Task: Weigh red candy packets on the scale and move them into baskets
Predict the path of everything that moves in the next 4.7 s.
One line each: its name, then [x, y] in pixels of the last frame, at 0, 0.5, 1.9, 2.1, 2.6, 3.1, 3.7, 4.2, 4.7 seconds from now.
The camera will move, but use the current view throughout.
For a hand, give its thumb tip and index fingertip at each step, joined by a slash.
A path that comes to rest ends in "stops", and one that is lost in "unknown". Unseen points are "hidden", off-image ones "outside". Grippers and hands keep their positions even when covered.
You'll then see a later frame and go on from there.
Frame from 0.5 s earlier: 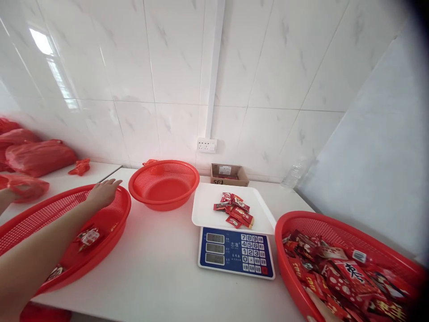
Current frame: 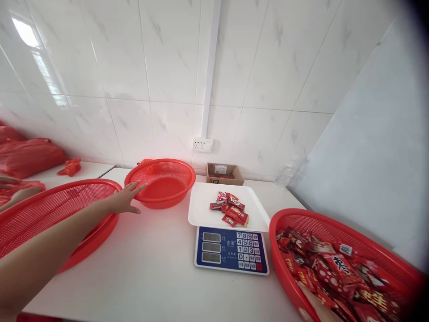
pair of small red candy packets: hidden hidden [230, 204] [231, 204] [218, 191] hidden hidden hidden hidden
left hand: [140, 210]/[146, 184] [209, 213]/[211, 195] [197, 184]/[191, 176] [237, 216]/[237, 197] [227, 197]/[223, 192] [171, 219]/[172, 206] [175, 256]/[177, 250] [176, 258]/[176, 251] unknown

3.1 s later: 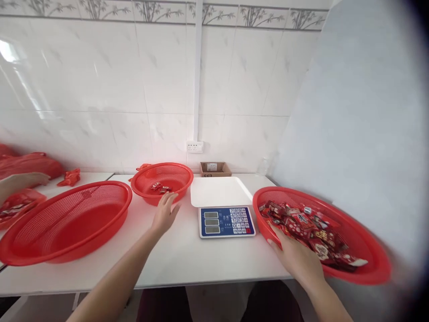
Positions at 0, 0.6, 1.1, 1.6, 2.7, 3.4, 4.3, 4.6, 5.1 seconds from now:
large red candy packet: hidden hidden hidden hidden [310, 225] [244, 183] [214, 188] stops
left hand: [178, 202]/[177, 194] [185, 230]/[185, 228] [186, 233]/[184, 231] unknown
right hand: [274, 236]/[271, 223] [272, 238]/[271, 222] [317, 241]/[318, 229] [300, 225]/[297, 216] [304, 234]/[299, 219] [259, 176]/[258, 171] [318, 253]/[304, 227] [318, 230]/[313, 225] [275, 223]/[276, 220]

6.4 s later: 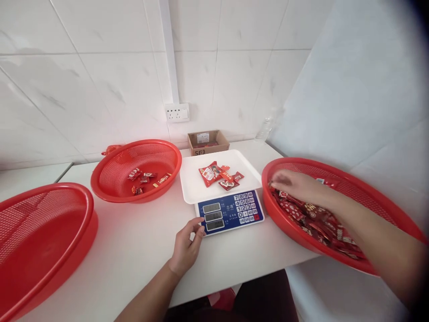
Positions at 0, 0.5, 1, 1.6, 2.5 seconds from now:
few red candy packets: hidden hidden [329, 199] [325, 202] [245, 170]
right hand: [271, 184]/[271, 185] [311, 216]/[299, 210] [326, 200]/[328, 201] [325, 206]/[328, 209] [238, 164]/[237, 161]

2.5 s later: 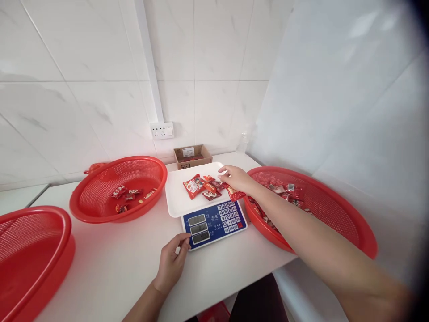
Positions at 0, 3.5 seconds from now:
red plastic basket: [119, 190] outside
few red candy packets: [227, 182] [219, 187]
left hand: [189, 240]/[192, 238] [67, 239]/[88, 217]

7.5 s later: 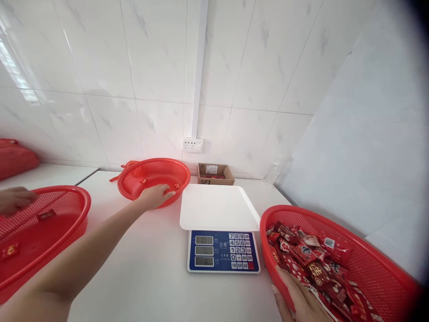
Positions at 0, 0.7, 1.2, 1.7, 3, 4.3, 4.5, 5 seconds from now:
bunch of red and white candy packets: hidden hidden hidden [323, 270] [313, 246] [330, 256] [297, 237] [237, 203]
left hand: [172, 190]/[168, 190] [176, 228]/[175, 207] [185, 243]/[184, 224] [186, 242]/[185, 225] [182, 238]/[183, 224] [183, 236]/[182, 223] [181, 236]/[182, 223] [178, 234]/[180, 222]

